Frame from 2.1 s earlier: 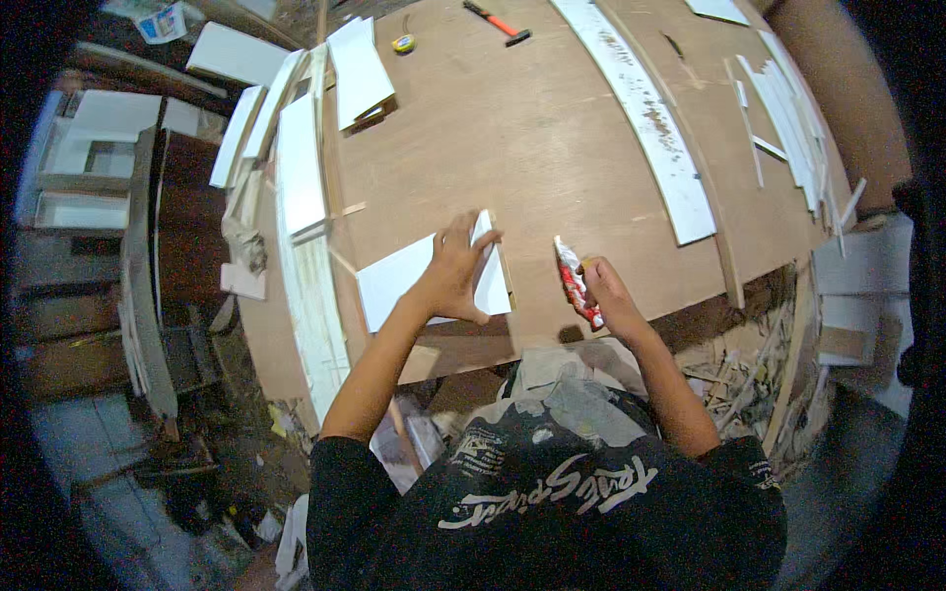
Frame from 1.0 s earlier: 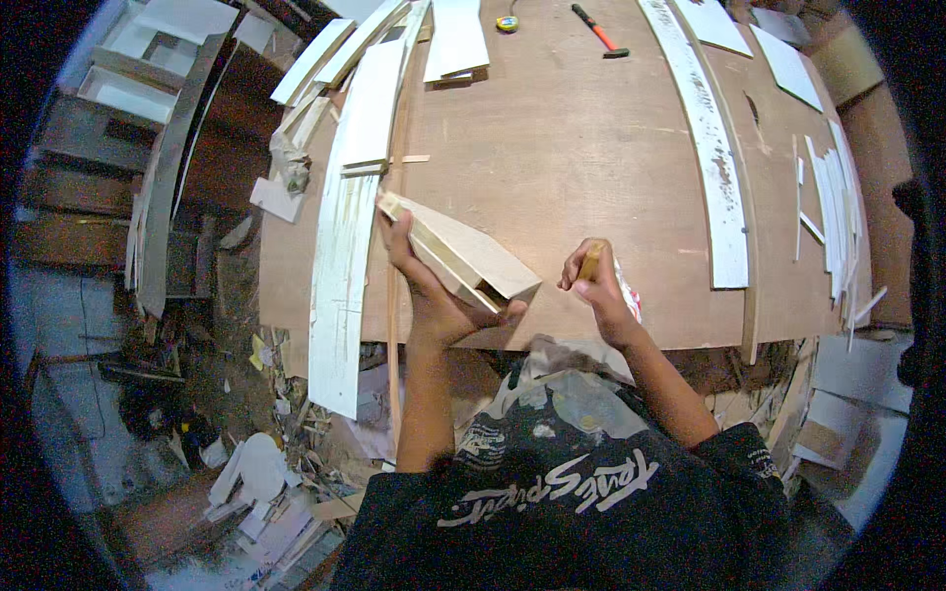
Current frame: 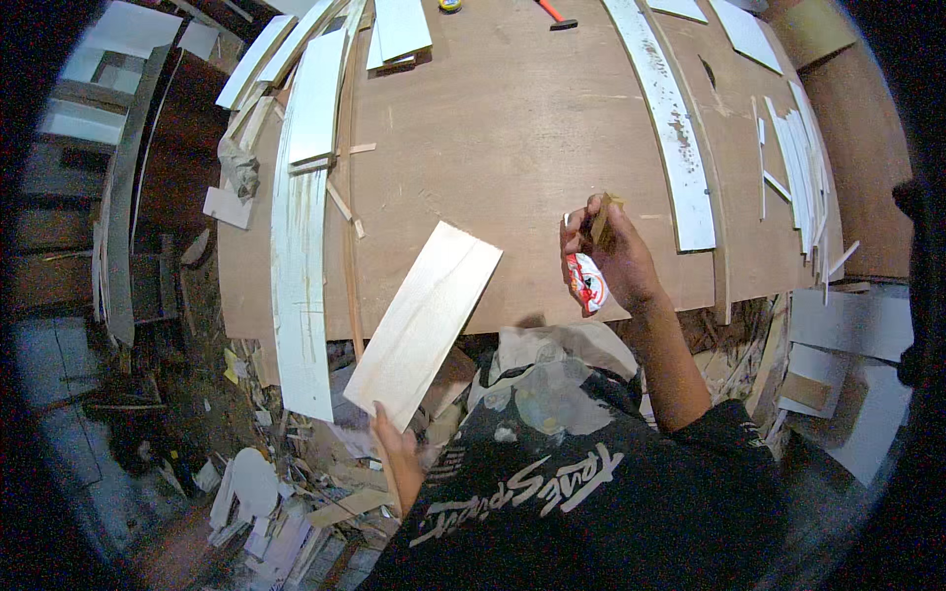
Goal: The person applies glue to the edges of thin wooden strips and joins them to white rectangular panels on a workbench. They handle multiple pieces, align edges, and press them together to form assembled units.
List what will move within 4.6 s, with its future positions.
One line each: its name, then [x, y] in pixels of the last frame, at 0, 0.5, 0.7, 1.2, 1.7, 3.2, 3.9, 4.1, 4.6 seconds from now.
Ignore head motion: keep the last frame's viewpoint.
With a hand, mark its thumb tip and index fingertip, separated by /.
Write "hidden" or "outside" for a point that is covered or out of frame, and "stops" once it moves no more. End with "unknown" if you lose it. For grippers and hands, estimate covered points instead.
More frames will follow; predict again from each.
white hollow-core panel with open slot: [424, 322] [412, 317] [356, 309] [418, 279] [429, 272] [426, 258] stops
red and white glue pouch: [582, 275] [582, 275] [582, 275] [582, 275] [576, 268] [625, 348] [626, 411] [610, 415] [581, 447]
small wooden block: [602, 220] [572, 232] [581, 237] [600, 252] hidden [650, 290] [669, 326] [623, 291] [538, 271]
left hand: [378, 403]/[382, 397] [351, 390]/[354, 382] [307, 377]/[290, 363] [405, 363]/[428, 327] [429, 371]/[453, 335] [613, 343]/[606, 314] [614, 397]/[623, 352] [602, 400]/[612, 371] [561, 453]/[585, 432]
right hand: [613, 203]/[588, 211] [567, 230]/[556, 243] [570, 225]/[558, 238] [592, 250]/[581, 258] [591, 264]/[592, 266] [672, 305]/[627, 268] [684, 347]/[646, 295] [628, 306]/[608, 274] [536, 277]/[540, 257]

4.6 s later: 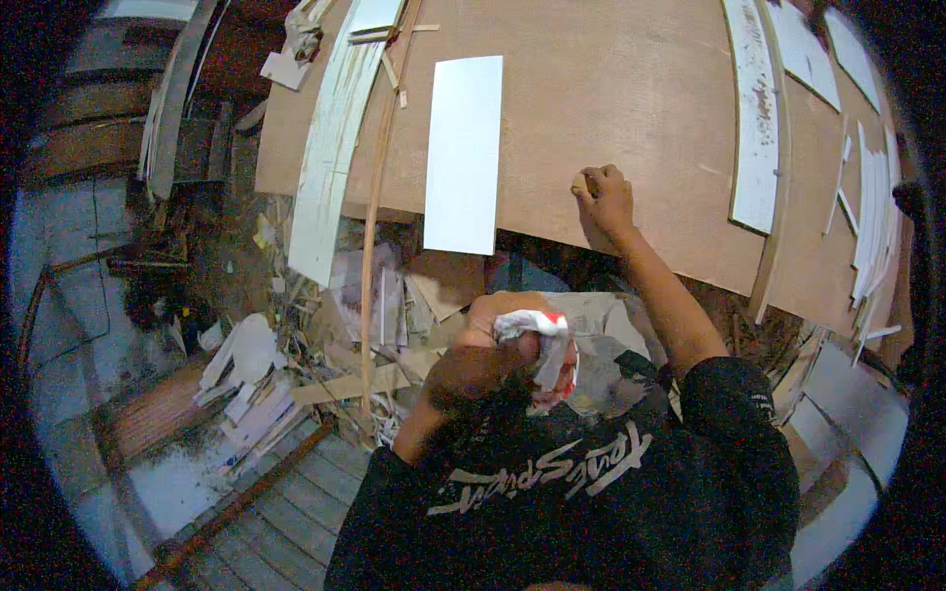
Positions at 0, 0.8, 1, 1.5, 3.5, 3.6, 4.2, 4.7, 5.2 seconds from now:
red and white glue pouch: [544, 350] [477, 221] [490, 214] [574, 136] hidden hidden hidden [574, 157] [574, 157]
white rectangular panel: hidden [807, 62] [807, 62] [807, 62] [800, 161] [795, 165] [821, 215] [793, 225] [689, 142]
left hand: [518, 350]/[563, 346] [478, 227]/[488, 195] [500, 237]/[499, 194] [577, 145]/[580, 109] [768, 138]/[767, 95] [763, 130]/[762, 75] [797, 165]/[785, 119] [758, 166]/[736, 127] [640, 86]/[611, 67]
right hand: [577, 193]/[587, 173] [466, 276]/[493, 186] [481, 269]/[506, 191] [677, 276]/[714, 270] [769, 254]/[767, 267] [766, 242]/[762, 250] [777, 263]/[776, 270] [745, 309]/[755, 308] [666, 218]/[696, 226]

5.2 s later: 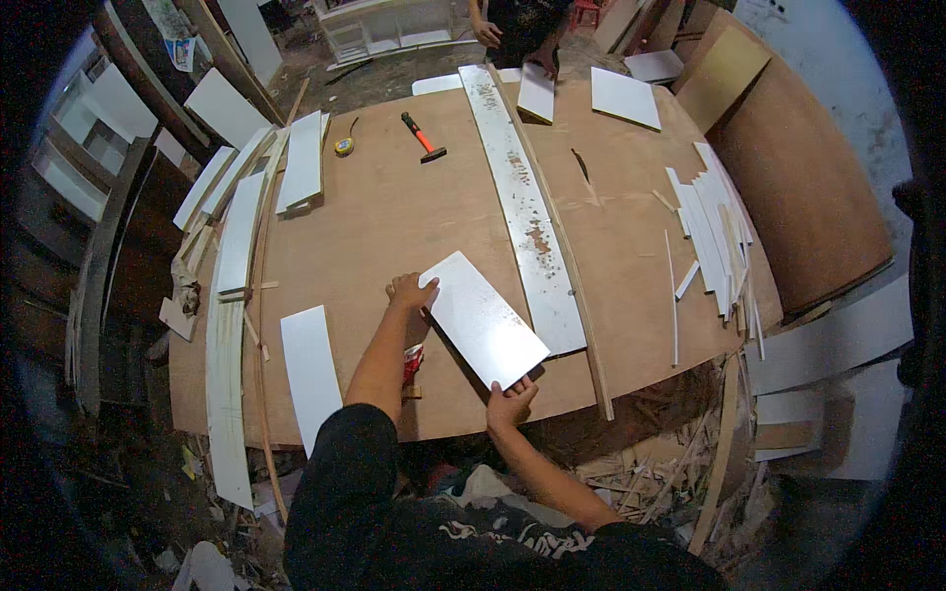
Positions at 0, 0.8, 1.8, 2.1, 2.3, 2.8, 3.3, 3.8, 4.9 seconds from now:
white hollow-core panel with open slot: [310, 372] [310, 372] [310, 372] [329, 388] [329, 388] [329, 387] [315, 392] [335, 377] [340, 374]
red and white glue pouch: [412, 363] [412, 363] [412, 363] [412, 363] [392, 379] [385, 379] [329, 470] [378, 477] [371, 505]
left hand: [440, 284]/[415, 275] [452, 307]/[434, 293] [341, 441]/[320, 436] [329, 454]/[320, 464] [336, 462]/[331, 463] [332, 457]/[330, 460] [328, 463]/[319, 470] [385, 454]/[371, 443] [367, 431]/[366, 403]
right hand: [493, 385]/[523, 377] [456, 367]/[497, 369] [489, 411]/[498, 391] [417, 392]/[441, 385] [401, 377]/[443, 364] [392, 369]/[406, 350] [351, 462]/[354, 444] [383, 470]/[391, 455] [374, 515]/[387, 487]

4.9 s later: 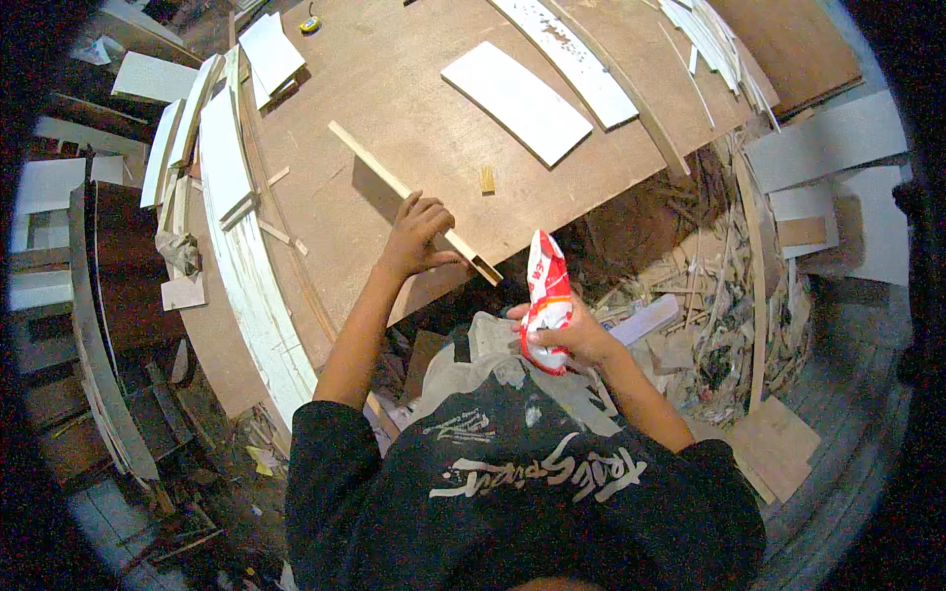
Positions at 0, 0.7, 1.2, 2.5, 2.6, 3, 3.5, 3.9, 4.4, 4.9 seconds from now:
white hollow-core panel with open slot: [411, 201] [409, 206] [422, 251] [397, 259] stops
red and white glue pouch: [547, 300] [541, 288] [592, 281] [526, 274] [528, 276] [527, 276] [523, 270] [512, 271] [529, 271] [538, 270]
left hand: [461, 261]/[451, 225] [462, 260]/[448, 229] [457, 253]/[420, 232] [481, 281]/[460, 259] stops
right hand: [533, 336]/[524, 301] [532, 294]/[527, 284] [572, 315]/[580, 269] [534, 291]/[532, 261] [536, 289]/[536, 261] [536, 286]/[537, 265] [531, 282]/[543, 262] [505, 281]/[541, 269] [523, 276]/[542, 267] [534, 263]/[542, 260]

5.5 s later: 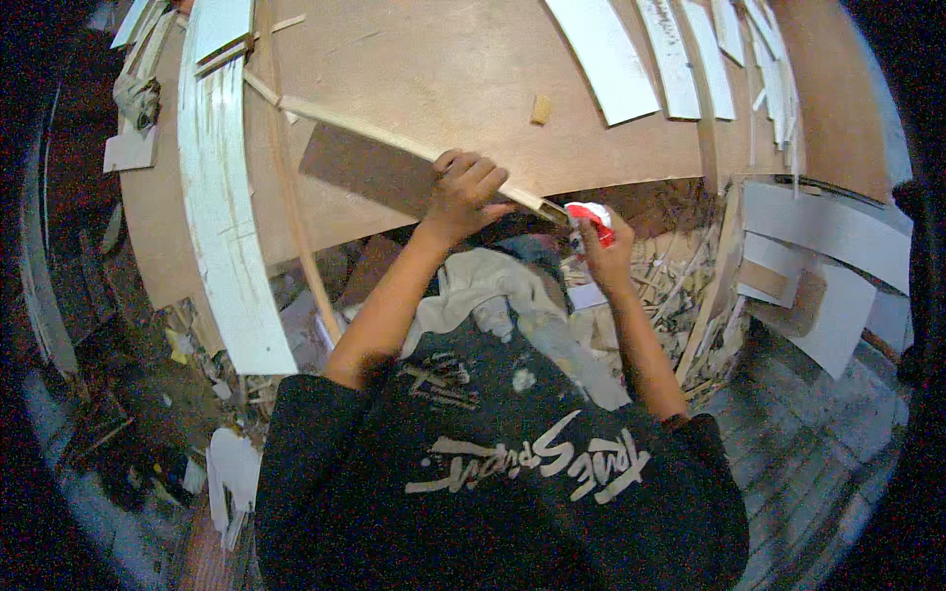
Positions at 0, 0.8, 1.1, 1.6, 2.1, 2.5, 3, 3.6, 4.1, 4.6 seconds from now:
white hollow-core panel with open slot: [423, 152] [430, 147] [430, 146] [427, 156] [432, 154] [429, 155] [438, 152] [422, 161] [420, 172] [419, 171]
red and white glue pouch: [591, 223] [618, 167] [592, 117] [585, 134] stops
white rectangular panel: [712, 62] [712, 62] [712, 62] [706, 58] [688, 57] [711, 111] [707, 122] [698, 64] [446, 14] [444, 35]
left hand: [506, 211]/[502, 179] [517, 201]/[499, 170] [511, 196]/[489, 168] [471, 205]/[466, 174] [471, 197]/[466, 164] [472, 199]/[463, 167] [478, 189]/[466, 161] [491, 197]/[482, 166] [502, 203]/[490, 179] [504, 207]/[497, 179]
right hand: [577, 215]/[579, 211] [596, 153]/[618, 149] [559, 125]/[586, 107] [681, 19]/[701, 12] [658, 12]/[666, 1] [681, 71]/[700, 54] [695, 168]/[725, 134] [690, 134]/[728, 97] [424, 59]/[479, 3] [510, 88]/[536, 59]

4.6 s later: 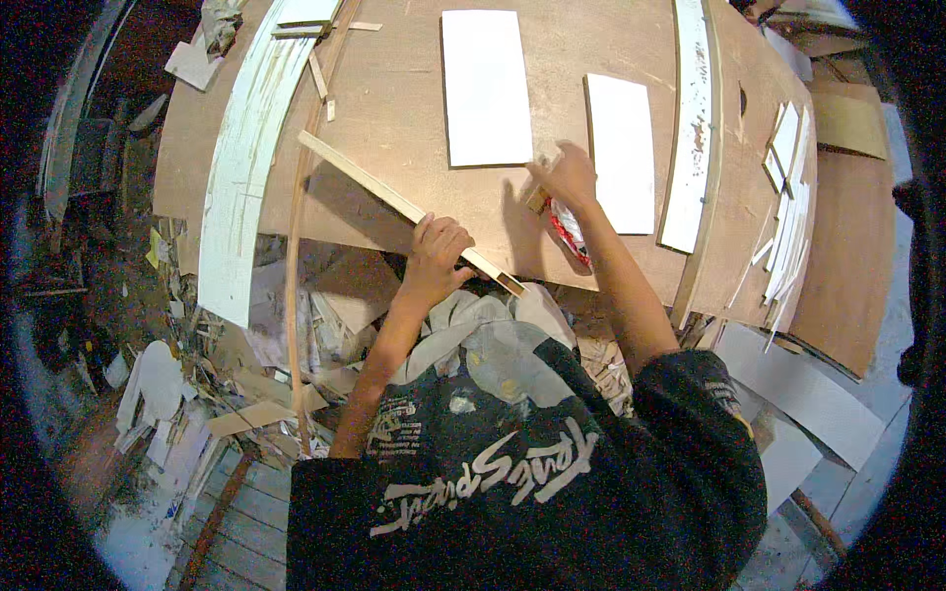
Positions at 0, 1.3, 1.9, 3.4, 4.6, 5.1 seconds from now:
red and white glue pouch: [569, 232] [552, 322] [565, 322] [534, 338] [533, 309] [527, 302]
right hand: [522, 166]/[560, 147] [518, 337]/[542, 296] [520, 342]/[543, 326] [529, 335]/[531, 301] [517, 298]/[525, 294] [510, 294]/[530, 287]

